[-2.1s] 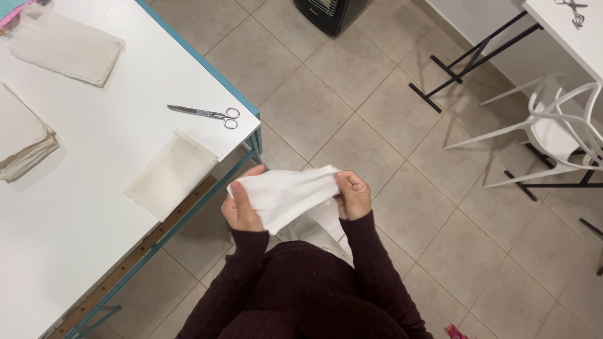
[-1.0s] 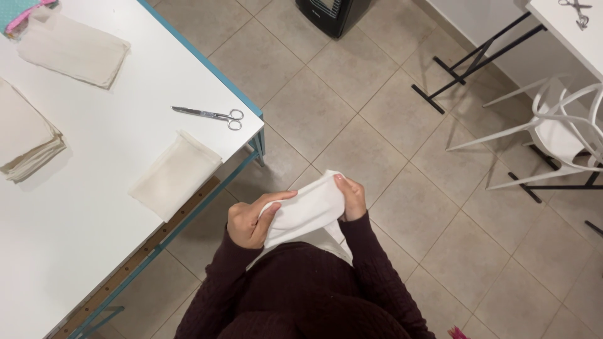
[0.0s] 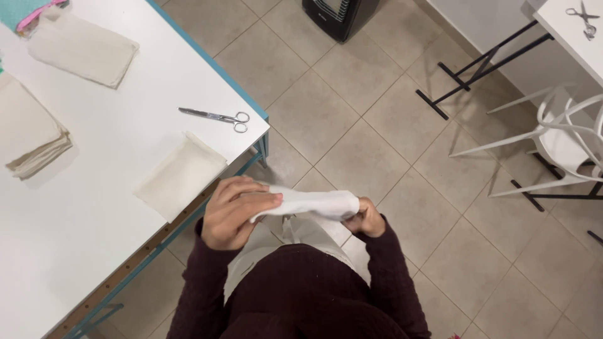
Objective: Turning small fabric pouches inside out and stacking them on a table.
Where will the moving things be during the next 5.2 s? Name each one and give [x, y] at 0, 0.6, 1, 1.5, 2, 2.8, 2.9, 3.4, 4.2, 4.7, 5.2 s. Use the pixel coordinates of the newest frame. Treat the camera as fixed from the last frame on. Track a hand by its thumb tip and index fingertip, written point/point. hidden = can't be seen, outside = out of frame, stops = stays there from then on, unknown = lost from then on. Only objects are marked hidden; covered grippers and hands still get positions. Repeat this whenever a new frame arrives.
cream fabric pouch: [306, 203] [274, 184] [247, 217] [209, 236] [186, 177] [184, 168] [187, 168] [197, 172] [192, 165] [186, 158] [195, 157]
left hand: [268, 210]/[279, 202] [270, 190]/[268, 209] [209, 237]/[217, 248] [163, 237]/[163, 235] [161, 191]/[167, 192] [160, 178]/[144, 185] [164, 182]/[152, 189] [175, 189]/[172, 194] [177, 177]/[153, 182] [160, 172]/[131, 170] [78, 132]/[59, 120]
right hand: [340, 219]/[339, 217] [318, 212]/[312, 180] [271, 200]/[273, 197] [233, 228]/[235, 222] [198, 142]/[214, 148] [199, 130]/[217, 140] [200, 136]/[216, 137] [207, 142]/[203, 134] [205, 161]/[202, 158] [193, 157]/[184, 146] [203, 151]/[199, 145]

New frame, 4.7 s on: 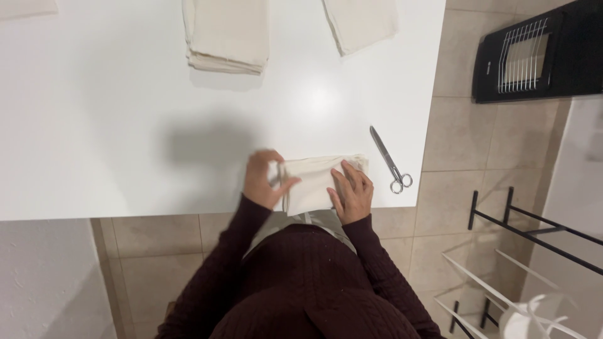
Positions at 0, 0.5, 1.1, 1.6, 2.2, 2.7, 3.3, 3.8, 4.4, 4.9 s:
cream fabric pouch: [323, 184] [330, 195] stops
cream fabric pouch: [229, 28] [229, 28] [244, 13] [240, 142] [242, 145] [383, 268] [357, 254] [413, 298] [411, 295] [422, 294]
left hand: [297, 181]/[281, 163] [266, 74]/[264, 53] [241, 40]/[240, 36] [241, 186]/[246, 180] [235, 171]/[242, 167] [335, 241]/[351, 230] [350, 273]/[357, 258] [421, 319]/[425, 313] [412, 292]/[415, 290] [415, 292]/[424, 295]
right hand: [327, 186]/[331, 171] [344, 198]/[346, 192] [349, 204]/[346, 201] [338, 202]/[335, 201] [263, 197]/[276, 167] [414, 282]/[402, 272] [365, 247]/[371, 244] [423, 282]/[417, 276] [419, 299]/[423, 303] [414, 307]/[423, 311]

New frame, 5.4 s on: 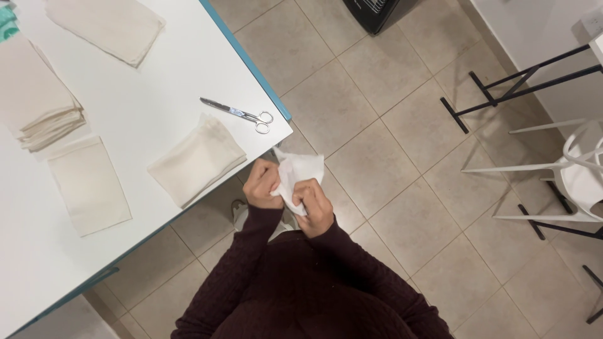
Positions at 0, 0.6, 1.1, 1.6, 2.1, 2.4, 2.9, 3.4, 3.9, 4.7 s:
cream fabric pouch: [299, 177] [301, 174] [298, 185] [280, 186] [281, 186] [278, 191] [307, 196] [295, 199] [299, 203] [303, 205]
left hand: [276, 169]/[272, 191] [292, 174]/[277, 162] [299, 203]/[285, 204] [271, 162]/[264, 171] [266, 179]/[264, 171] [274, 187]/[275, 162] [306, 211]/[298, 214] [278, 183]/[284, 189] [281, 192]/[298, 192] [282, 185]/[298, 182]
right hand: [290, 193]/[296, 201] [286, 199]/[291, 206] [304, 177]/[308, 177] [276, 210]/[291, 215] [269, 210]/[271, 212] [268, 214]/[268, 213] [312, 177]/[322, 177] [312, 205]/[300, 197] [320, 199]/[306, 181] [336, 213]/[289, 203]

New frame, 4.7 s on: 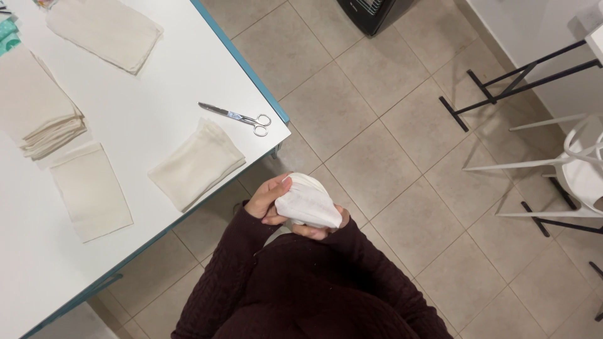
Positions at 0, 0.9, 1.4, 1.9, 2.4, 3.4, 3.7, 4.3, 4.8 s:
cream fabric pouch: [307, 201] [316, 204] [315, 198] [311, 201] [313, 197] [300, 183] [300, 181] [309, 216] [310, 189]
left hand: [286, 182]/[301, 178] [292, 185]/[308, 182] [292, 194]/[308, 187] [284, 185]/[299, 188] [291, 185]/[301, 175] [261, 164]/[268, 161] [251, 168]/[257, 165] [304, 195]/[308, 192] [317, 192]/[315, 179]
right hand: [340, 208]/[292, 199] [336, 213]/[315, 204] [330, 183]/[318, 198] [343, 183]/[316, 202] [341, 206]/[312, 180] [341, 176]/[323, 161] [338, 167]/[337, 163] [310, 200]/[309, 188] [298, 192]/[295, 175]

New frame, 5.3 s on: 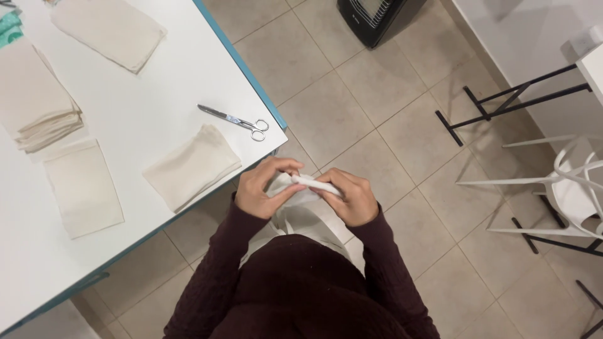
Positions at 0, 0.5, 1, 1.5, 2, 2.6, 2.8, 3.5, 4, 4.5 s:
cream fabric pouch: [306, 186] [318, 195] [319, 199] [328, 188] [316, 185] [281, 189] [256, 203] [206, 167] [242, 184] [246, 169]
left hand: [306, 188]/[304, 169] [297, 180]/[295, 164] [275, 175]/[279, 174] [276, 165]/[284, 163] [256, 164]/[263, 158] [294, 214]/[295, 182] [251, 211]/[228, 176] [201, 204]/[205, 202] [203, 184]/[232, 154] [246, 177]/[238, 151]
right hand: [314, 192]/[315, 187] [335, 181]/[326, 178] [352, 204]/[351, 202] [368, 163]/[361, 188] [368, 161]/[369, 193] [293, 196]/[300, 199] [270, 195]/[265, 193] [234, 149]/[222, 151] [269, 176]/[266, 190] [267, 171]/[265, 139]

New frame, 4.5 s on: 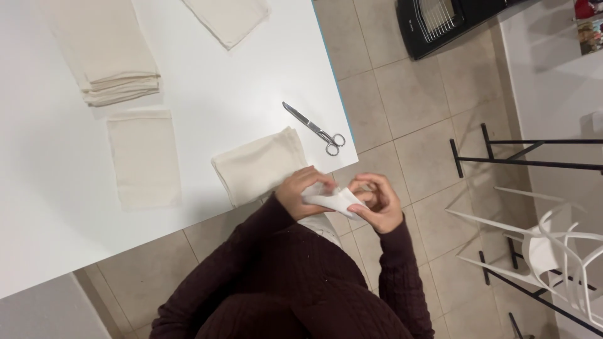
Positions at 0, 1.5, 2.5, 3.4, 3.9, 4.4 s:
cream fabric pouch: [334, 201] [346, 204] [257, 166] [256, 164] [263, 163] [257, 165]
left hand: [336, 212]/[335, 183] [334, 205]/[332, 194] [228, 162]/[208, 160] [230, 162]/[206, 149] [226, 170]/[225, 177] [225, 165]/[211, 162]
right hand: [351, 207]/[359, 176] [369, 204]/[373, 200] [277, 133]/[285, 134] stops

